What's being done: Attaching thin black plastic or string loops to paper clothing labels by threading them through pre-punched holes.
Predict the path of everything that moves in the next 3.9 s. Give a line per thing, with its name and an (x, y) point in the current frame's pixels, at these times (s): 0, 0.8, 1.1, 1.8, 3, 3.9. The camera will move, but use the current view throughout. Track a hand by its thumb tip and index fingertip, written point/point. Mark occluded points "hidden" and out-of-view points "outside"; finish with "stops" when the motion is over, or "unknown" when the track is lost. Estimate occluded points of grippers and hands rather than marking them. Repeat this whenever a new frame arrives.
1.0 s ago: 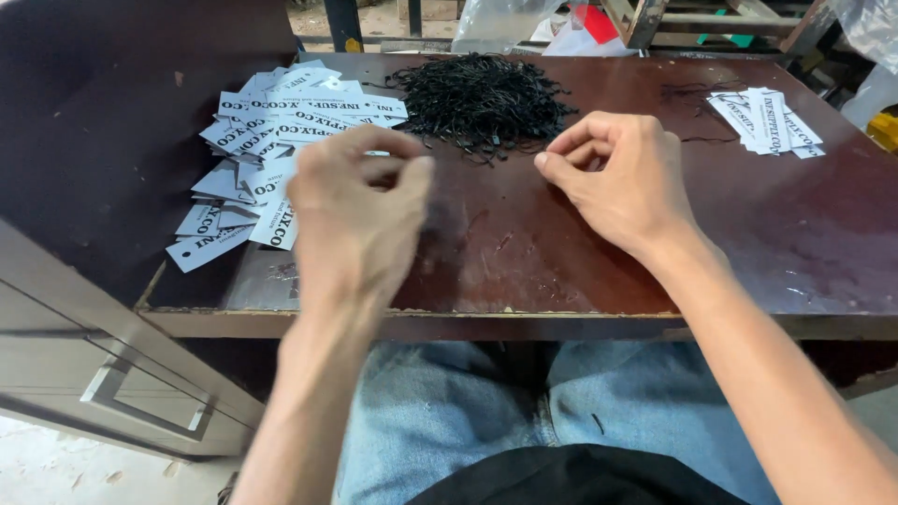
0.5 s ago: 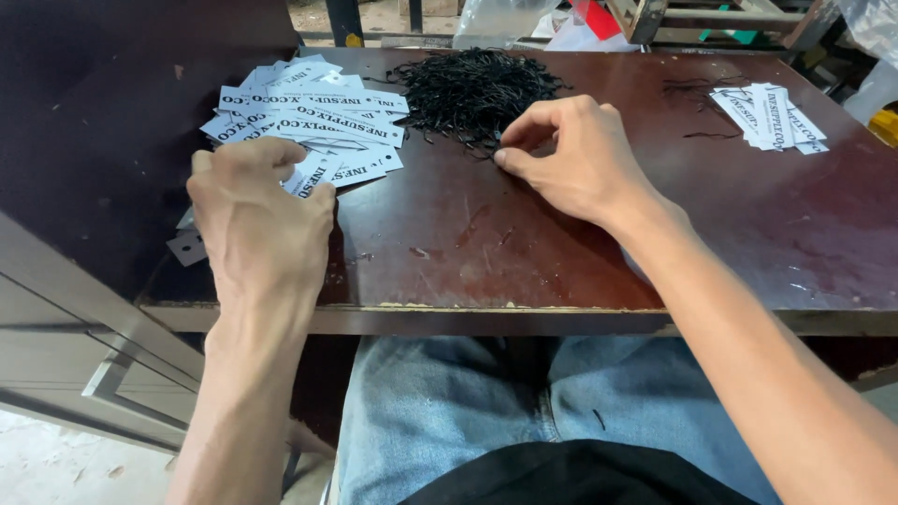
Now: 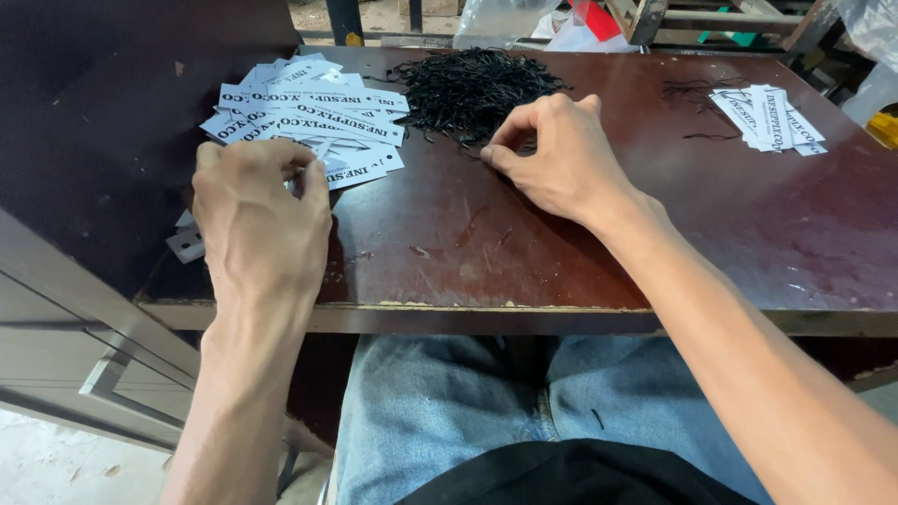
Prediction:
white printed paper label: (297, 182) (360, 110) (416, 126) (549, 171) (525, 151) (534, 160)
thin black string loop: (476, 151) (518, 184) (541, 202) (570, 218) (541, 183) (561, 173)
left hand: (312, 157)/(315, 164) (338, 112)/(344, 126) (403, 156)/(411, 141) (526, 185)/(529, 178) (493, 181)/(510, 156) (520, 181)/(547, 156)
right hand: (479, 147)/(490, 165) (530, 176)/(522, 183) (532, 229)/(512, 195) (589, 203)/(570, 196) (555, 148)/(545, 150) (565, 139)/(547, 147)

